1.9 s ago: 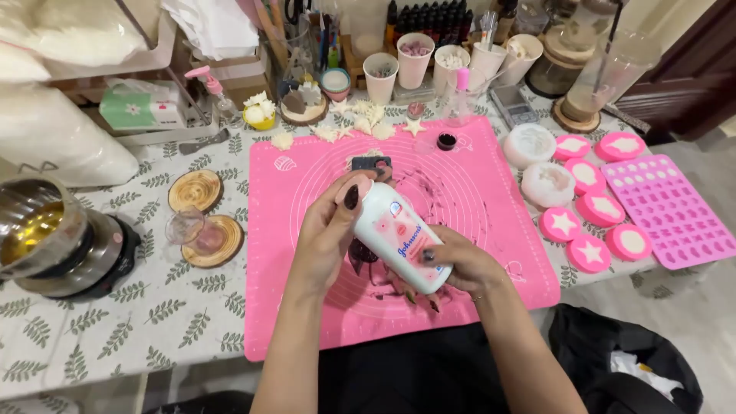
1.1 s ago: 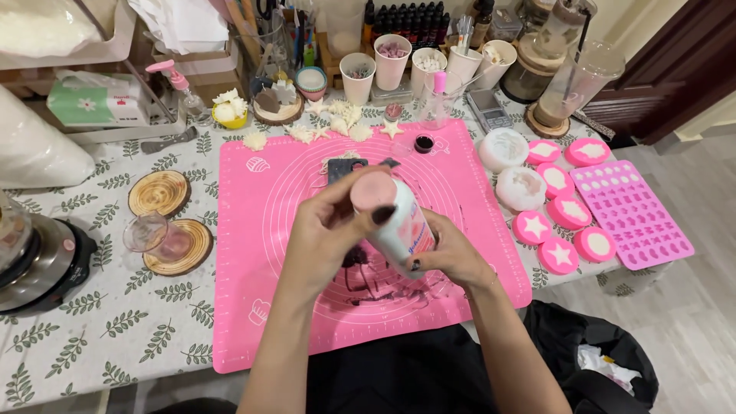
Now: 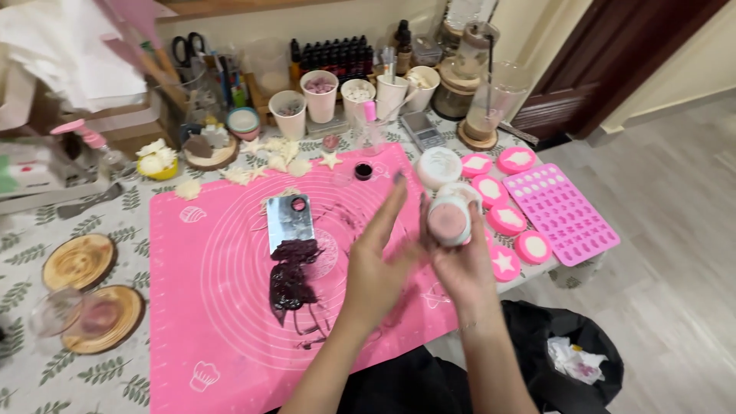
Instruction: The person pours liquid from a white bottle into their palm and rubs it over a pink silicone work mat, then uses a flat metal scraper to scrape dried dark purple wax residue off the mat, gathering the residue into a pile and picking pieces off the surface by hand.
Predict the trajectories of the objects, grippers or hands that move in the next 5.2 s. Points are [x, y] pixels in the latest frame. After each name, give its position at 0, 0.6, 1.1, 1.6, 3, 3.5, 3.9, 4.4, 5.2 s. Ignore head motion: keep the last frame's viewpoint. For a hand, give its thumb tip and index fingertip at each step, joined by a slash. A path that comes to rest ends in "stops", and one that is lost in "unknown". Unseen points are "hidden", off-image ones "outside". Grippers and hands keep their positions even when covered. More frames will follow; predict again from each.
white Johnson's bottle with pink cap: [452, 215] [531, 188] [475, 150] [470, 128] [455, 125] [450, 125] [444, 145] [432, 170] [424, 163]
left hand: [424, 239]/[410, 192] [390, 171]/[417, 157] [388, 154]/[432, 141] [387, 159]/[423, 141] [383, 162]/[408, 141] [384, 165]/[407, 147] [377, 164]/[395, 142] [343, 166]/[357, 141] [368, 159]/[381, 135]
right hand: [476, 205]/[447, 193] [565, 174]/[532, 167] [494, 134]/[472, 134] [461, 127]/[464, 122] [443, 130]/[451, 118] [433, 130]/[451, 115] [457, 126]/[444, 130] [433, 159]/[404, 166] [419, 156]/[422, 129]

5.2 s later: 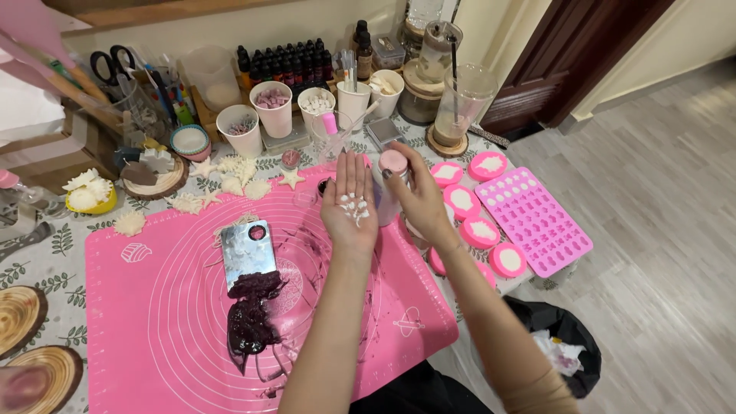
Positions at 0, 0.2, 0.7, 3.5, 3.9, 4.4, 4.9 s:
left hand: [331, 181]/[344, 154] [326, 184]/[336, 156] [327, 175]/[339, 148] [316, 225]/[335, 198] [298, 222]/[316, 191] [298, 196]/[317, 167] [364, 174]/[384, 146]
right hand: [386, 179]/[388, 149] [379, 181]/[388, 154] [375, 175]/[386, 154] outside/[473, 404] [296, 233]/[306, 188] [308, 196]/[313, 171] [377, 166]/[380, 144]

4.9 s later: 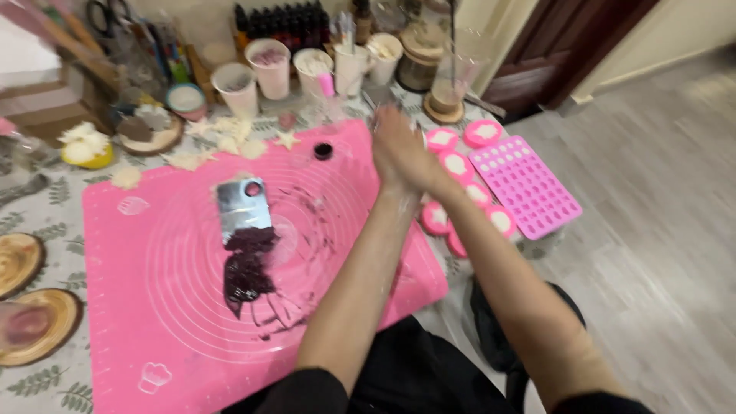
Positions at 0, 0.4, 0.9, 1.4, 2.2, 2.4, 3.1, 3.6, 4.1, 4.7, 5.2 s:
flat metal scraper: [244, 210] [244, 210] [244, 210] [244, 210] [244, 210] [244, 210] [253, 211] [257, 215] [286, 192] [251, 204] [259, 208]
dark purple wax clump: [252, 240] [252, 240] [252, 240] [252, 240] [252, 240] [252, 240] [252, 240] [263, 241] [272, 222] [250, 232] [264, 237]
left hand: [370, 130]/[391, 102] [582, 42]/[594, 48] [654, 130]/[639, 95] [541, 77]/[523, 33] [365, 92]/[361, 60] [379, 110]/[329, 62] [203, 208]/[178, 176] [186, 208]/[195, 194] [200, 221]/[187, 189] [238, 210]/[226, 177] [260, 223]/[260, 214]
right hand: [385, 119]/[387, 98] [555, 67]/[526, 68] [693, 135]/[657, 95] [552, 79]/[525, 45] [386, 113]/[373, 69] [363, 89]/[328, 52] [270, 187]/[279, 188] [268, 206]/[278, 202] [303, 181]/[303, 188] [270, 188]/[271, 191] [271, 197]/[275, 201]

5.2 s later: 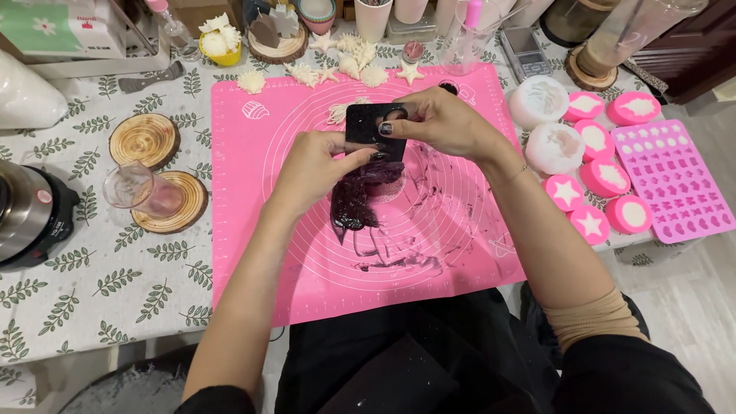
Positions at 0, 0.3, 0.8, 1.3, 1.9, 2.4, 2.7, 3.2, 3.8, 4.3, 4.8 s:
flat metal scraper: [375, 138] [377, 142] [376, 143] [368, 138] [370, 132] [373, 138] [373, 140] [361, 133] [436, 99] [478, 115] [462, 124]
left hand: [369, 155]/[369, 146] [370, 162]/[369, 153] [370, 167]/[367, 159] [382, 165]/[379, 161] [394, 160]/[338, 104] [367, 169]/[365, 163] [368, 174]/[362, 157] [353, 175]/[344, 164] [335, 171]/[335, 159] [377, 167]/[374, 163] [350, 147]/[365, 154]
right hand: [388, 129]/[387, 135] [387, 133]/[388, 139] [388, 135]/[387, 140] [380, 129]/[375, 132] [380, 124]/[382, 129] [384, 128]/[388, 133] [383, 129]/[383, 134] [371, 122]/[373, 129] [453, 94]/[453, 98] [496, 119]/[493, 113] [482, 128]/[478, 124]

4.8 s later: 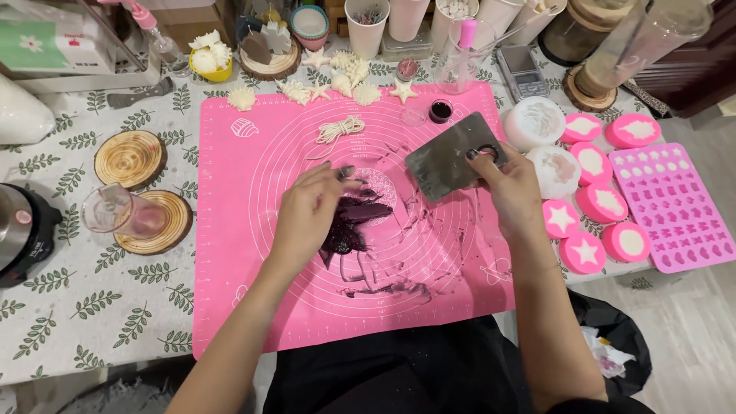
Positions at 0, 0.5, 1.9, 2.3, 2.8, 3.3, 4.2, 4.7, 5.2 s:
flat metal scraper: [453, 156] [487, 155] [457, 129] [440, 119] [386, 124] [369, 137] [396, 156] [476, 176] [467, 196]
left hand: [337, 178]/[354, 184] [354, 148]/[358, 136] [410, 108]/[416, 94] [391, 86]/[396, 88] [362, 106]/[366, 78] [359, 104]/[357, 72] [346, 150]/[354, 111] [423, 160]/[453, 137] [431, 169]/[460, 133]
right hand: [475, 158]/[471, 154] [510, 155]/[503, 153] [454, 129]/[454, 123] [444, 117]/[443, 109] [397, 115]/[393, 107] [370, 130]/[363, 124] [410, 149]/[408, 146] [485, 174]/[488, 165] [469, 195]/[471, 190]

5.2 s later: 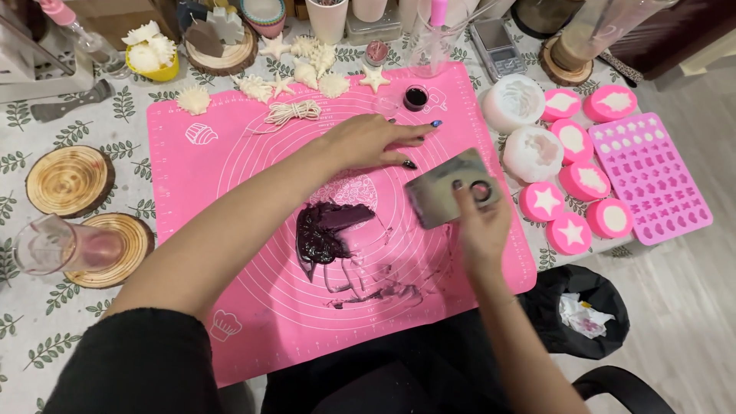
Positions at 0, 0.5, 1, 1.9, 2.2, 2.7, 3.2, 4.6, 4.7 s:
flat metal scraper: [451, 189] [537, 192] [444, 178] [404, 158] [527, 200] [446, 222] [446, 249] [544, 270] [529, 273]
left hand: [410, 163]/[437, 123] [449, 157]/[474, 137] [455, 147]/[494, 132] [512, 81]/[490, 126] [483, 159]/[493, 153] [455, 190]/[492, 167] [458, 216]/[497, 165] [406, 358]/[408, 338] [419, 347]/[421, 325]
right hand: [452, 187]/[454, 182] [542, 190]/[552, 178] [472, 175]/[475, 167] [423, 151]/[425, 143] [525, 201]/[526, 192] [478, 227]/[478, 223] [473, 250]/[474, 248] [559, 281]/[562, 285] [546, 283]/[546, 283]

